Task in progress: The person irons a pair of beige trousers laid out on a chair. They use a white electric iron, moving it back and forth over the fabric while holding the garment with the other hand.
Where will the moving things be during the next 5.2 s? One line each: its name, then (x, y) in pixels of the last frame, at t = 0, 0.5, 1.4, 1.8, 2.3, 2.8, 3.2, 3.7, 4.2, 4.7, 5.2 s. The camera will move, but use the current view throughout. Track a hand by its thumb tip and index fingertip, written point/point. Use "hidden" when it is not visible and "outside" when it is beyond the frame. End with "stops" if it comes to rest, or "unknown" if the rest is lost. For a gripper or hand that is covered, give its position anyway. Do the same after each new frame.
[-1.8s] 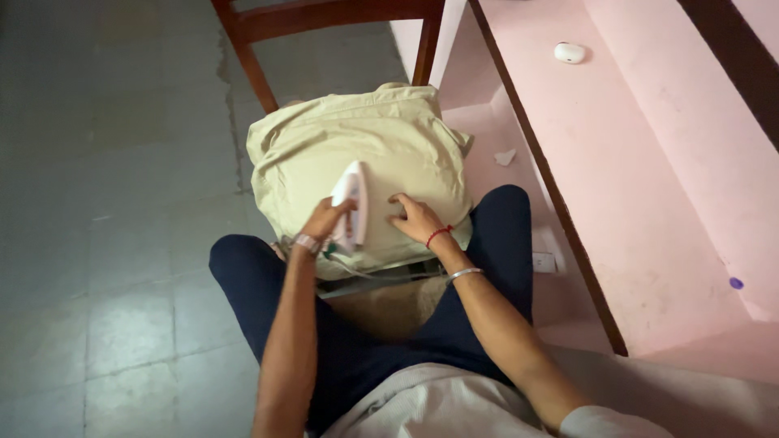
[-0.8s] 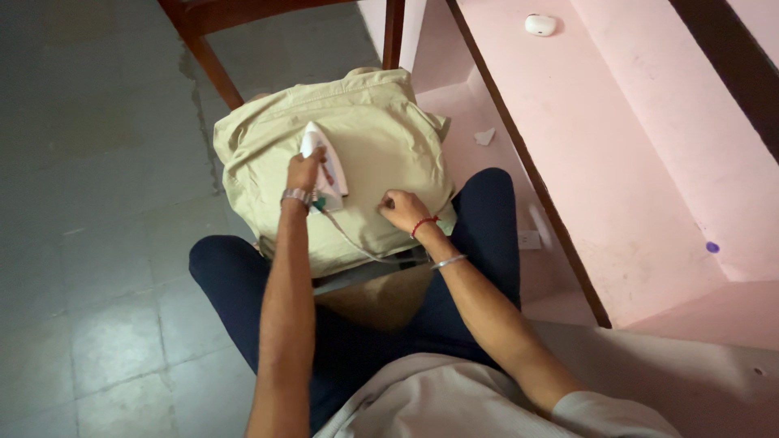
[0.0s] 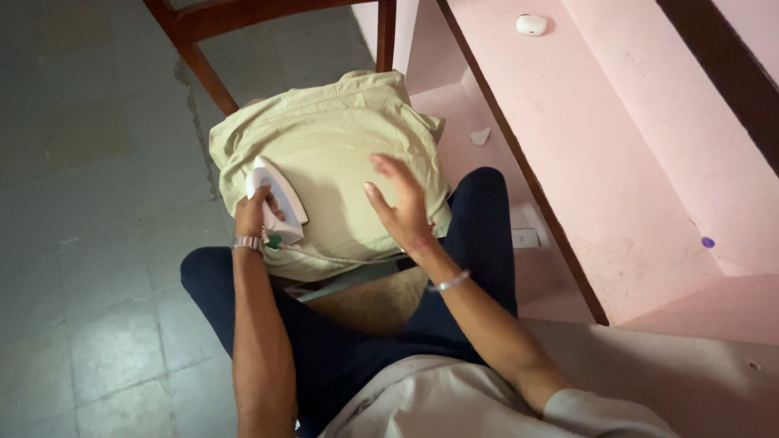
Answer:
white and blue electric iron: (276, 202) (311, 208) (288, 184) (259, 205) (347, 206) (288, 195) (278, 214) (308, 208) (272, 205) (310, 213) (322, 207)
left hand: (267, 185)/(272, 198) (310, 200)/(311, 215) (276, 165)/(283, 176) (244, 187)/(252, 201) (354, 205)/(352, 215) (280, 180)/(285, 191) (271, 202)/(277, 214) (307, 197)/(311, 211) (253, 186)/(262, 195) (308, 211)/(312, 220) (324, 196)/(330, 209)
right hand: (368, 189)/(374, 160) (431, 394)/(440, 355) (372, 200)/(362, 162) (375, 188)/(381, 158) (368, 186)/(381, 155) (369, 189)/(378, 157) stops

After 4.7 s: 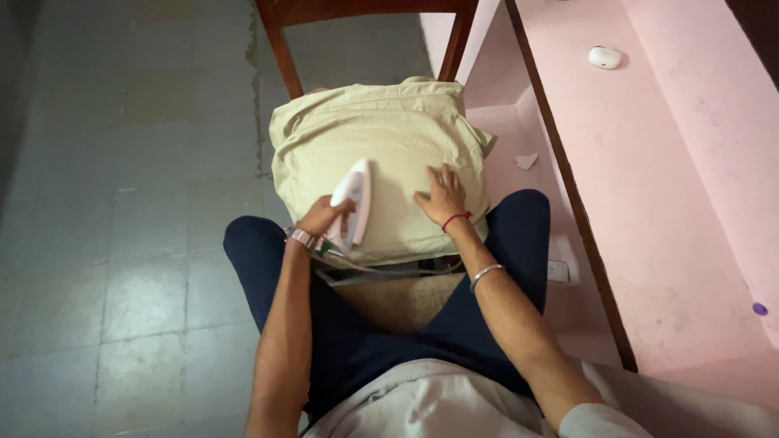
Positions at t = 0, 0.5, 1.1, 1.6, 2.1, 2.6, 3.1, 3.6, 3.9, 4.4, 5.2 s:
white and blue electric iron: (353, 206) (367, 201) (369, 203) (363, 197) (363, 197) (356, 194) (356, 190) (374, 182) (425, 156) (444, 157) (409, 167)
left hand: (352, 203)/(353, 212) (371, 191)/(373, 205) (373, 199)/(372, 211) (367, 186)/(370, 199) (368, 189)/(371, 201) (346, 172)/(360, 187) (341, 173)/(364, 184) (342, 192)/(329, 191) (348, 202)/(329, 190) stops
right hand: (415, 196)/(429, 167) (414, 196)/(428, 167) (414, 195)/(429, 167) (413, 195)/(429, 166) (413, 196)/(428, 167) (413, 195)/(427, 168) (357, 218)/(365, 186) (386, 187)/(390, 163) (438, 161)/(449, 141) (450, 161)/(465, 140) (419, 174)/(429, 148)

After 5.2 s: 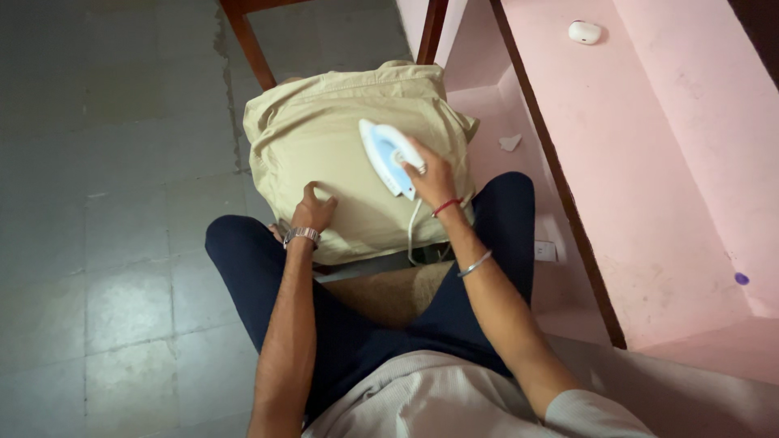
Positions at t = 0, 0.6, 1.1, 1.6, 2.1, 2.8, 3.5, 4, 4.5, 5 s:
white and blue electric iron: (392, 158) (458, 157) (440, 162) (422, 186) (395, 153) (370, 204) (385, 143) (380, 192) (376, 200) (343, 161)
left hand: (335, 197)/(314, 183) (336, 199)/(312, 184) (335, 199)/(313, 184) (335, 200)/(313, 185) (334, 200)/(312, 184) (329, 200)/(312, 184) (332, 202)/(313, 182) (363, 180)/(369, 188) (380, 188)/(369, 197) (336, 130)/(322, 145)
right hand: (403, 164)/(411, 137) (468, 163)/(470, 147) (448, 160)/(451, 161) (437, 190)/(438, 185) (395, 143)/(408, 134) (375, 214)/(377, 192) (383, 147)/(393, 124) (366, 178)/(391, 167) (400, 189)/(394, 178) (403, 195)/(406, 178)

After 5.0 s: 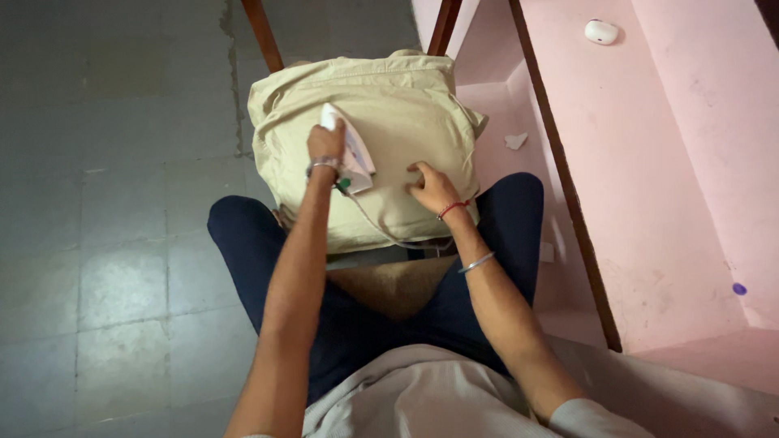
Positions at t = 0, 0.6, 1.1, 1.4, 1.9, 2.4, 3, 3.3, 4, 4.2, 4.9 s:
white and blue electric iron: (348, 151) (298, 174) (317, 220) (339, 216) (339, 181) (340, 197) (336, 185) (312, 175) (341, 204) (332, 179) (321, 204)
left hand: (343, 118)/(327, 133) (279, 143)/(277, 159) (299, 200)/(301, 212) (337, 203)/(328, 214) (328, 154)/(325, 173) (337, 176)/(326, 190) (327, 160)/(325, 177) (298, 148)/(299, 164) (339, 184)/(332, 194) (324, 154)/(320, 170) (312, 183)/(304, 196)

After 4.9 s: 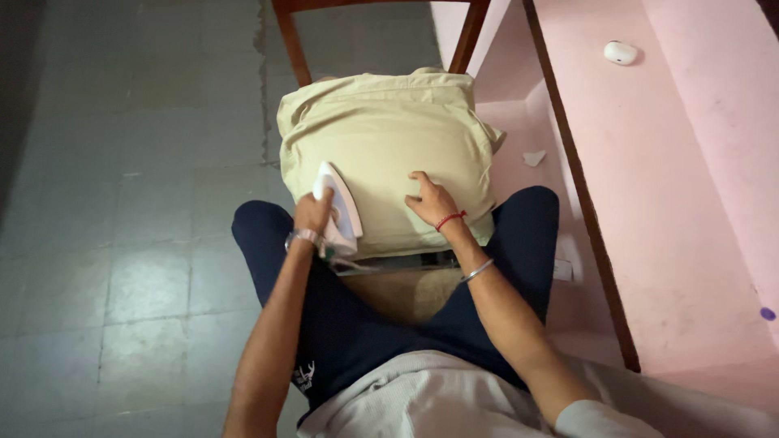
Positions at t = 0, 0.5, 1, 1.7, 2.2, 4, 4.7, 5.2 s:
white and blue electric iron: (337, 209) (357, 207) (362, 172) (373, 215) (361, 176) (361, 202) (332, 174) (359, 219)
left hand: (329, 189)/(322, 202) (355, 184)/(347, 201) (357, 141)/(351, 161) (381, 198)/(377, 214) (360, 148)/(360, 165) (362, 180)/(362, 194) (327, 145)/(310, 160) (362, 201)/(345, 210)

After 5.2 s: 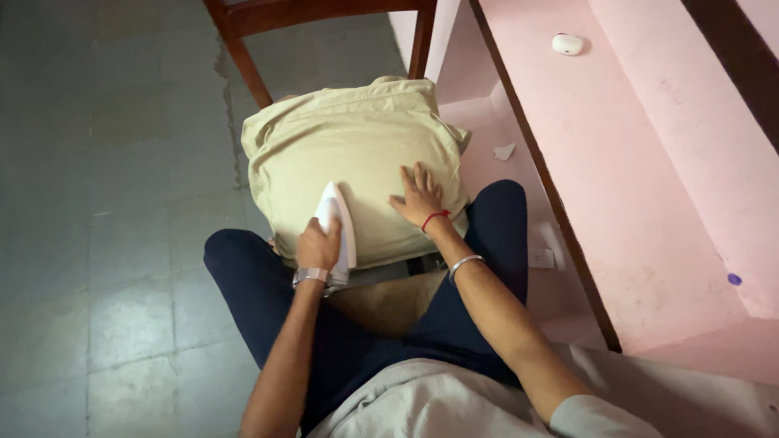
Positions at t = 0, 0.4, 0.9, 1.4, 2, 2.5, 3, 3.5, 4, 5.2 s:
white and blue electric iron: (335, 234) (343, 220) (335, 196) (356, 226) (343, 206) (346, 205) (344, 207) (330, 206) (348, 212) (310, 197)
left hand: (335, 216)/(320, 226) (343, 199)/(331, 213) (334, 175)/(322, 188) (362, 212)/(345, 216) (339, 186)/(334, 202) (343, 188)/(338, 201) (344, 196)/(333, 197) (324, 187)/(321, 195) (349, 206)/(355, 212) (303, 179)/(308, 192)

